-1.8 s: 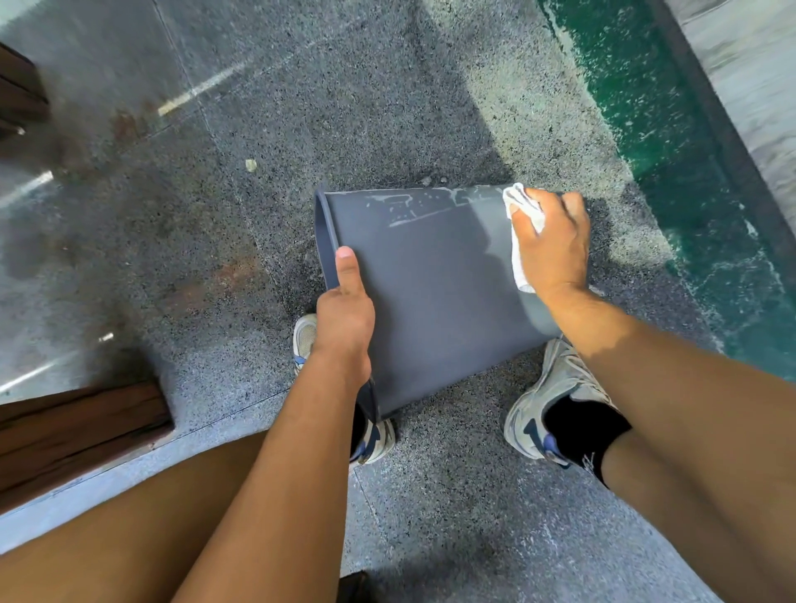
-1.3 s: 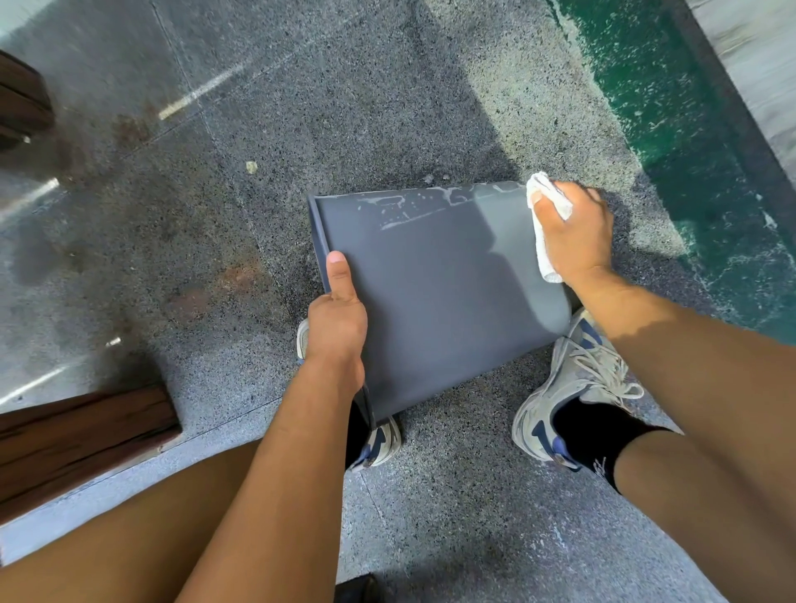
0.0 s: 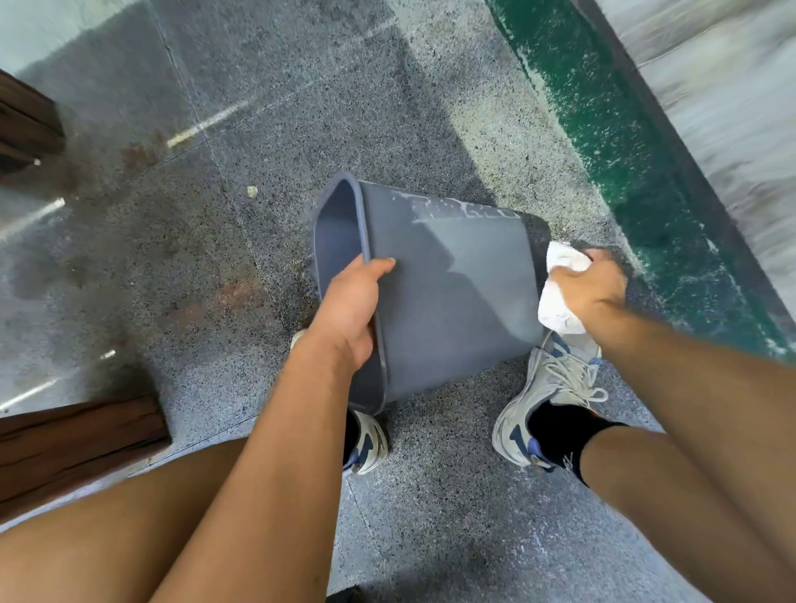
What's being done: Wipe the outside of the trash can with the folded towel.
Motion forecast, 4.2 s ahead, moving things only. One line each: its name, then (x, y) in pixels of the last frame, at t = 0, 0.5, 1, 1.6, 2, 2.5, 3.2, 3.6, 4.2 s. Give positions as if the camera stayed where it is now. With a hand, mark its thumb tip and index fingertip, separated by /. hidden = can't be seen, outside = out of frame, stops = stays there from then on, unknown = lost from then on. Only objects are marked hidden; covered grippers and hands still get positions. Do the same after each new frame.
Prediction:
gray plastic trash can: (425, 288) (413, 288) (414, 315) (415, 329) (414, 330) (407, 328) (402, 322) (412, 312) (416, 307)
white towel: (562, 286) (555, 234) (532, 220) (418, 219) (408, 217) (429, 212) (474, 198) (500, 188) (546, 195)
left hand: (394, 264)/(406, 257) (423, 306)/(441, 267) (429, 250)/(432, 262) (382, 211)/(440, 219) (366, 207)/(432, 222) (419, 303)/(410, 297) (403, 310)/(393, 278) (419, 298)/(397, 263) (423, 305)/(415, 288)
right hand: (558, 266)/(587, 255) (532, 236)/(544, 209) (546, 178)/(525, 184) (403, 226)/(437, 192) (400, 224)/(421, 207) (425, 217)/(440, 204) (472, 197)/(483, 190) (499, 187)/(507, 183) (544, 183)/(559, 184)

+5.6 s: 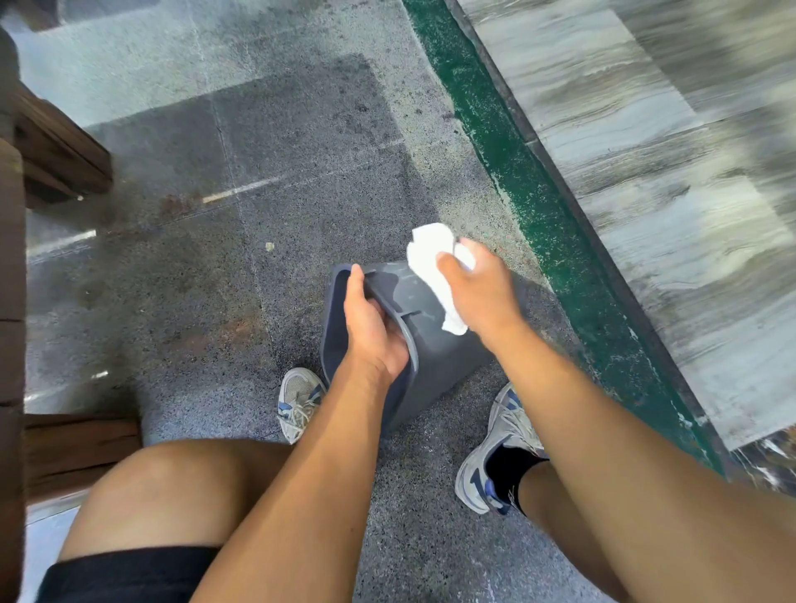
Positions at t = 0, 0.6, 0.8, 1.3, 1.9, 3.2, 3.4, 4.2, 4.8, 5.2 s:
gray plastic trash can: (420, 336) (410, 332) (410, 332) (406, 333) (406, 330) (417, 321) (418, 321) (423, 358) (383, 323) (391, 336)
white towel: (437, 267) (395, 279) (399, 279) (411, 277) (436, 278) (527, 307) (539, 337) (517, 296) (452, 274) (388, 280)
left hand: (363, 264)/(416, 273) (354, 268)/(408, 269) (360, 270)/(410, 272) (357, 275)/(393, 285) (384, 305)/(378, 302) (387, 308)/(381, 298) (385, 306)/(379, 296) (401, 292)/(432, 309) (379, 281)/(418, 288) (355, 267)/(404, 273)
right hand: (439, 260)/(448, 248) (402, 278)/(420, 275) (404, 277)/(422, 272) (410, 276)/(430, 270) (436, 278)/(454, 268) (530, 299)/(547, 309) (545, 323)/(559, 339) (526, 274)/(526, 281) (450, 267)/(457, 260) (388, 285)/(398, 270)

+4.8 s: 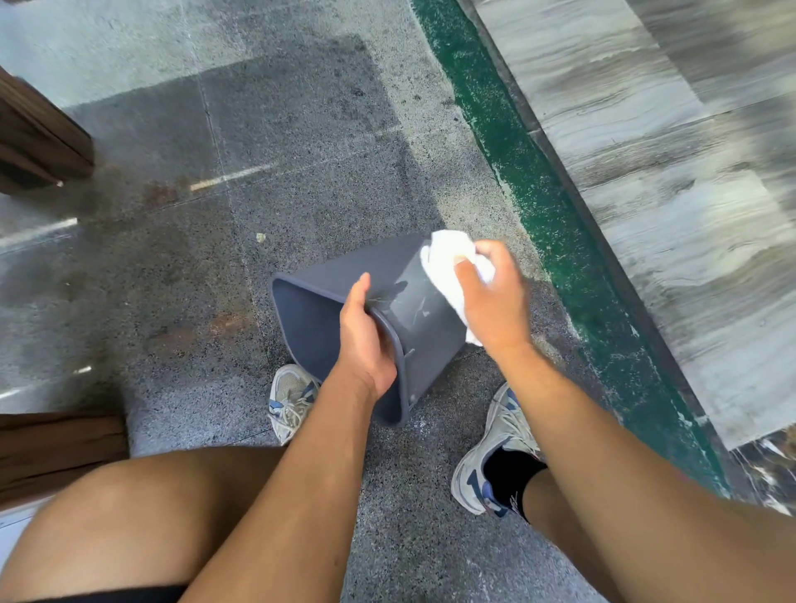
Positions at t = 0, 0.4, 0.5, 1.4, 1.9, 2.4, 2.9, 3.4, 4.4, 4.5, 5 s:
gray plastic trash can: (379, 323) (390, 338) (393, 345) (401, 345) (403, 335) (404, 335) (407, 327) (405, 335) (417, 344) (417, 344) (423, 324)
white towel: (454, 271) (386, 277) (383, 277) (434, 275) (468, 271) (499, 278) (524, 321) (531, 335) (499, 346) (499, 339) (535, 295)
left hand: (376, 278)/(418, 286) (350, 263)/(403, 269) (349, 263)/(400, 269) (407, 311)/(408, 306) (394, 297)/(393, 297) (398, 297)/(399, 295) (394, 292)/(394, 291) (411, 289)/(404, 294) (455, 264)/(478, 298) (458, 263)/(479, 298) (349, 302)/(333, 294)
right hand: (452, 263)/(459, 256) (385, 282)/(396, 267) (381, 281)/(391, 267) (436, 273)/(449, 268) (472, 265)/(484, 263) (501, 272)/(515, 275) (526, 313)/(542, 323) (537, 328)/(562, 339) (450, 357)/(483, 371) (459, 350)/(485, 365) (501, 298)/(524, 309)

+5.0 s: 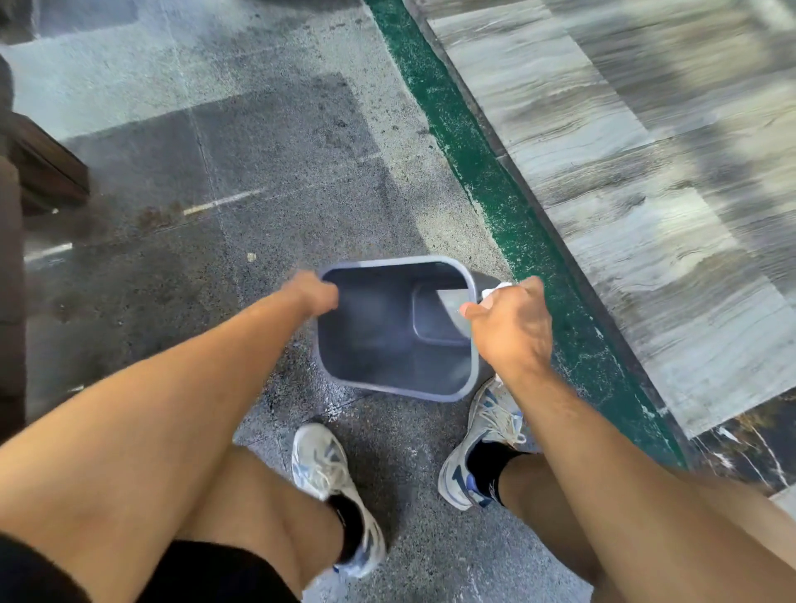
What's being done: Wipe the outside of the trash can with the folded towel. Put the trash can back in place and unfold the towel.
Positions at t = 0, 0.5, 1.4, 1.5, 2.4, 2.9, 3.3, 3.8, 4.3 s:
gray plastic trash can: (404, 327) (388, 282) (274, 305) (265, 307) stops
white towel: (498, 296) (497, 272) (380, 303) (382, 296) (397, 314) (406, 202) outside hidden hidden
left hand: (337, 309)/(322, 303) (319, 274)/(321, 292) (197, 319)/(161, 343) (210, 309)/(164, 321) (392, 308)/(394, 280) (385, 185)/(410, 167) outside unknown
right hand: (469, 299)/(490, 308) (472, 249)/(497, 261) (367, 270)/(372, 260) (378, 270)/(386, 242) (398, 292)/(418, 279) (411, 176)/(398, 189) outside unknown

